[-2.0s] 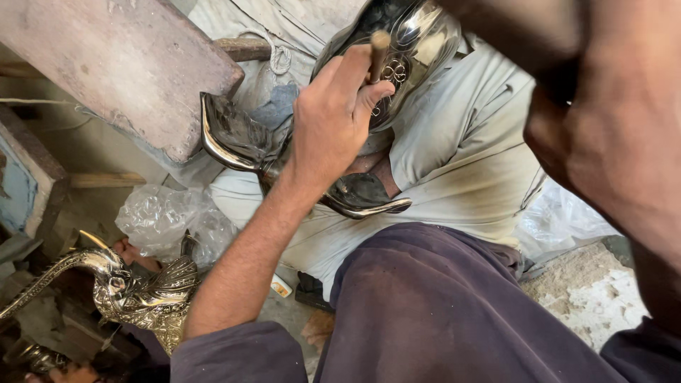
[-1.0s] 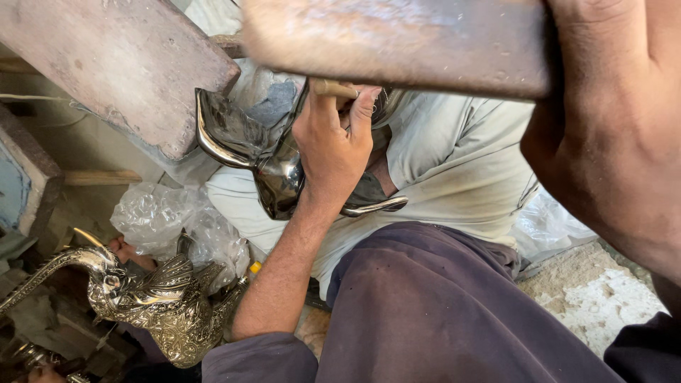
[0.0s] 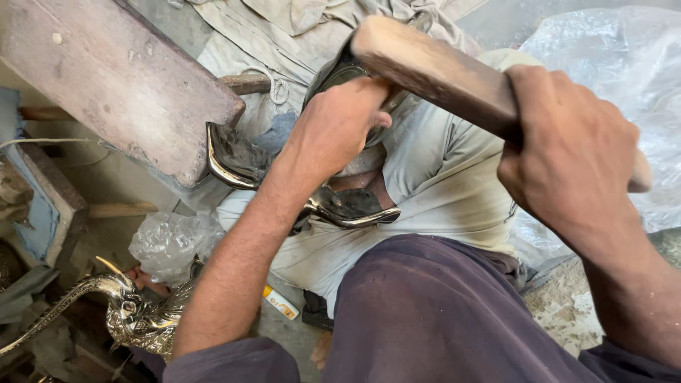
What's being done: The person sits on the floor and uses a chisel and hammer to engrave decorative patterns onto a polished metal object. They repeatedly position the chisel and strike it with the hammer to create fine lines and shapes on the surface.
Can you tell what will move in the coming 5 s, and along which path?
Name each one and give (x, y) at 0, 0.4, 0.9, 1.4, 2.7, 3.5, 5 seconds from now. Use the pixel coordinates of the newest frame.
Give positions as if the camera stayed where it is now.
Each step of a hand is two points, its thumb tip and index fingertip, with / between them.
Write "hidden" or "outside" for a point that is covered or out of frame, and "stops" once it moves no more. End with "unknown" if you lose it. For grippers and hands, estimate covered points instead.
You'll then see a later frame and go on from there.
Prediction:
flat wooden mallet stick: (484, 96) (473, 137) (491, 116) (467, 90) outside (476, 114) (285, 79)
small engraving chisel: (392, 102) (419, 111) (276, 59) (320, 64) (317, 66) (376, 115) hidden
left hand: (393, 115)/(391, 86) (393, 120)/(400, 108) (318, 81)/(287, 65) (339, 98)/(311, 73) (341, 97)/(313, 82) (348, 120)/(358, 110) (303, 122)/(288, 131)
right hand: (515, 118)/(522, 66) (466, 174)/(493, 134) (468, 170)/(492, 134) (499, 121)/(489, 64) outside (470, 159)/(485, 111) (249, 88)/(220, 55)

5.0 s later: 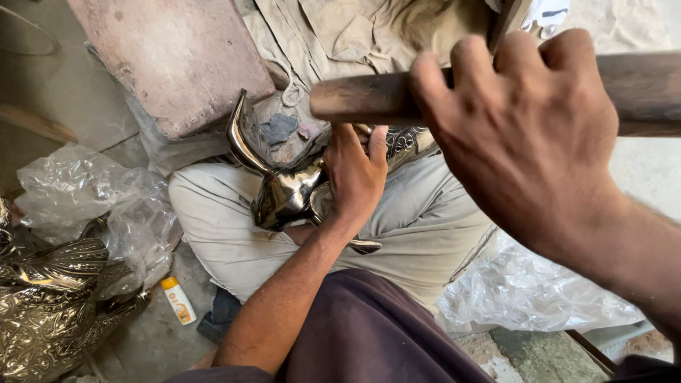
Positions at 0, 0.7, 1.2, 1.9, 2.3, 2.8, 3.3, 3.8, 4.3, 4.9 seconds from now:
flat wooden mallet stick: (479, 96) (519, 95) (555, 112) (507, 219) (494, 178) (547, 95) (506, 69) (494, 102) (493, 98) (530, 101)
small engraving chisel: hidden (399, 118) (422, 122) (450, 180) (395, 92) (415, 95) (399, 102) hidden hidden (404, 118)
left hand: (382, 129)/(363, 128) (411, 143)/(392, 123) (425, 145)/(417, 120) (429, 166)/(432, 166) (406, 120)/(392, 98) (413, 127)/(403, 99) (409, 130)/(397, 105) (397, 132)/(376, 120) (394, 134)/(377, 126) (413, 141)/(396, 121)
right hand: (438, 84)/(436, 48) (556, 94)/(550, 72) (584, 138)/(594, 101) (475, 235)/(506, 222) (503, 210)/(514, 175) (547, 134)/(552, 101) (546, 95)/(545, 64) (504, 79)/(510, 69) (521, 85)/(515, 48) (553, 135)/(555, 119)

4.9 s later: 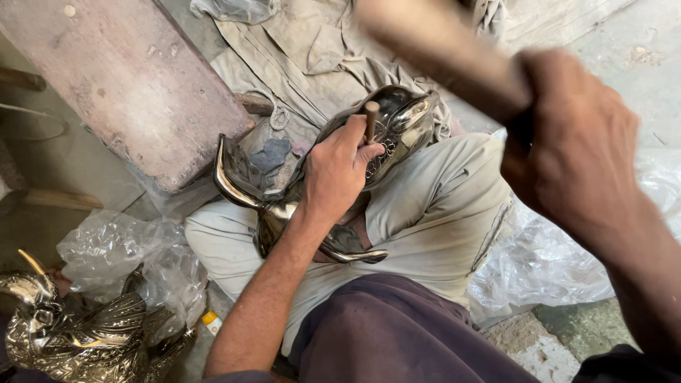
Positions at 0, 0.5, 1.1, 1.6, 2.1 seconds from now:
flat wooden mallet stick: (490, 80) (484, 179) (474, 189) (519, 182) (476, 166)
small engraving chisel: (370, 123) (428, 143) (431, 119) (433, 146) (404, 108)
left hand: (384, 144)/(363, 128) (397, 151)/(415, 136) (421, 139)/(425, 114) (409, 157)/(419, 141) (404, 140)/(401, 110)
right hand: (522, 109)/(520, 93) (491, 210)/(517, 178) (442, 224)/(471, 200) (480, 219)/(513, 179) (490, 198)/(502, 157)

